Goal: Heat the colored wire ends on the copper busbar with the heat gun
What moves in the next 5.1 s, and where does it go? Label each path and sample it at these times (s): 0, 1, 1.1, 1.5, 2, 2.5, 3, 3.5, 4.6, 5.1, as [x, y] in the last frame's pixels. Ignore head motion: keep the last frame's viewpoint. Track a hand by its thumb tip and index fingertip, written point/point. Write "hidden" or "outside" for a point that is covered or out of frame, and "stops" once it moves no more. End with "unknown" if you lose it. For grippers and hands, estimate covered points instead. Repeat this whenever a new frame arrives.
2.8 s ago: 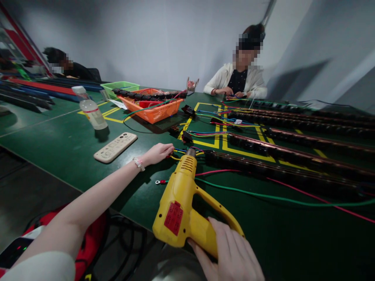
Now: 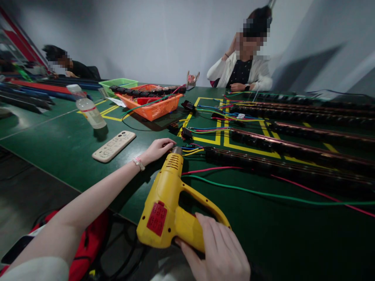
yellow heat gun: [163, 201] [160, 194] [156, 192] [165, 194] [185, 199] [186, 198] [169, 194] [159, 191] [185, 200] [184, 198]
right hand: [185, 238]/[199, 216] [181, 231]/[192, 209] [176, 230]/[189, 208] [188, 233]/[198, 210] [210, 236]/[219, 217] [207, 231]/[216, 218] [189, 224]/[202, 215] [177, 222]/[191, 208] [209, 233]/[220, 219] [204, 228]/[193, 196]

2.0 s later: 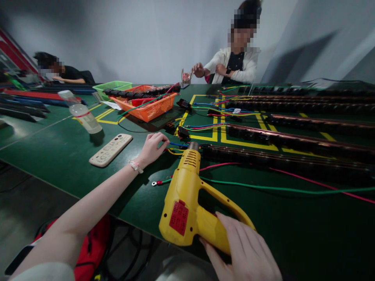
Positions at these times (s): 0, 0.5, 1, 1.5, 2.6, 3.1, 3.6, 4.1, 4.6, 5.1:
yellow heat gun: [183, 198] [185, 197] [167, 194] [157, 192] [183, 199] [182, 197] [163, 193] [170, 195] [188, 200] [176, 197]
right hand: [211, 234]/[218, 214] [208, 229]/[216, 215] [189, 223]/[201, 213] [176, 222]/[190, 207] [209, 231]/[220, 216] [204, 226]/[191, 195] [180, 215]/[172, 189] [190, 219]/[180, 193] [205, 233]/[198, 198] [165, 244]/[185, 192]

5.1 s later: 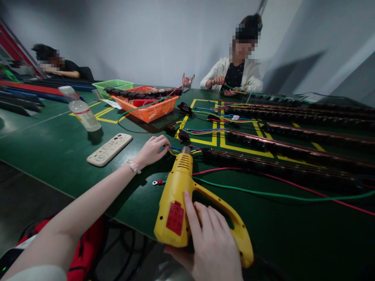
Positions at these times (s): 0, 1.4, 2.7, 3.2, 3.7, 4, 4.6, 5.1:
yellow heat gun: [178, 199] [160, 196] [163, 196] [177, 197] [191, 201] [190, 200] [164, 195] [164, 197]
right hand: [167, 246]/[187, 194] [147, 244]/[169, 194] [152, 254]/[173, 195] [169, 244]/[187, 195] [182, 247]/[205, 197] [182, 244]/[203, 183] [153, 233]/[178, 177] [149, 240]/[177, 179]

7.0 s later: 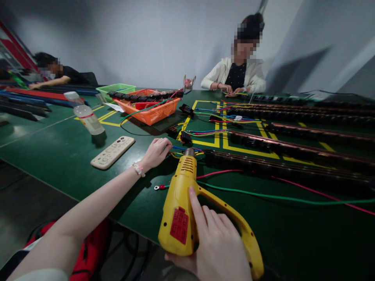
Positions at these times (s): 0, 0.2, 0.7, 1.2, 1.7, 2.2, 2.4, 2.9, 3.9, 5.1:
yellow heat gun: [182, 205] [192, 209] [190, 208] [163, 202] [167, 203] [194, 206] [195, 206] [168, 203] [194, 208] [164, 200]
right hand: [165, 253]/[196, 187] [178, 260]/[206, 194] [178, 247]/[204, 195] [147, 245]/[176, 186] [151, 249]/[180, 186] [181, 252]/[207, 191] [183, 246]/[208, 192] [158, 239]/[181, 187] [184, 250]/[210, 193] [152, 237]/[174, 187]

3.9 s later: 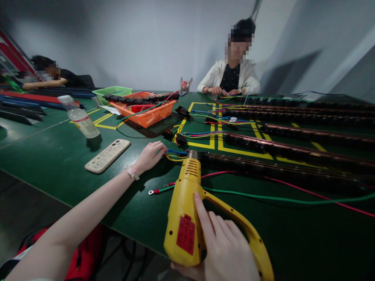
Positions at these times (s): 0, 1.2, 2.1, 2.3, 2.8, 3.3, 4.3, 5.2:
yellow heat gun: [186, 211] [157, 203] [187, 212] [184, 212] [159, 206] [164, 207] [171, 209] [156, 205]
right hand: [176, 253]/[201, 195] [144, 241]/[167, 190] [173, 266]/[201, 196] [168, 260]/[198, 196] [154, 241]/[171, 191] [147, 259]/[178, 190] [159, 248]/[184, 196] [139, 253]/[167, 191]

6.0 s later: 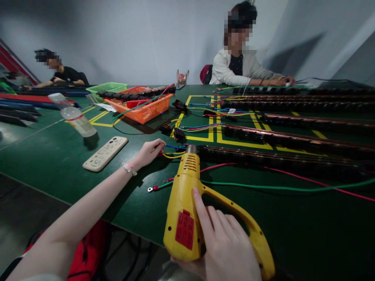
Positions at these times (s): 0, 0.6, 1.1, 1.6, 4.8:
yellow heat gun: [186, 206] [157, 200] [156, 199] [190, 208] [264, 227]
right hand: [180, 245]/[199, 191] [145, 242]/[171, 186] [146, 238]/[168, 184] [193, 245]/[201, 197] outside/[279, 221]

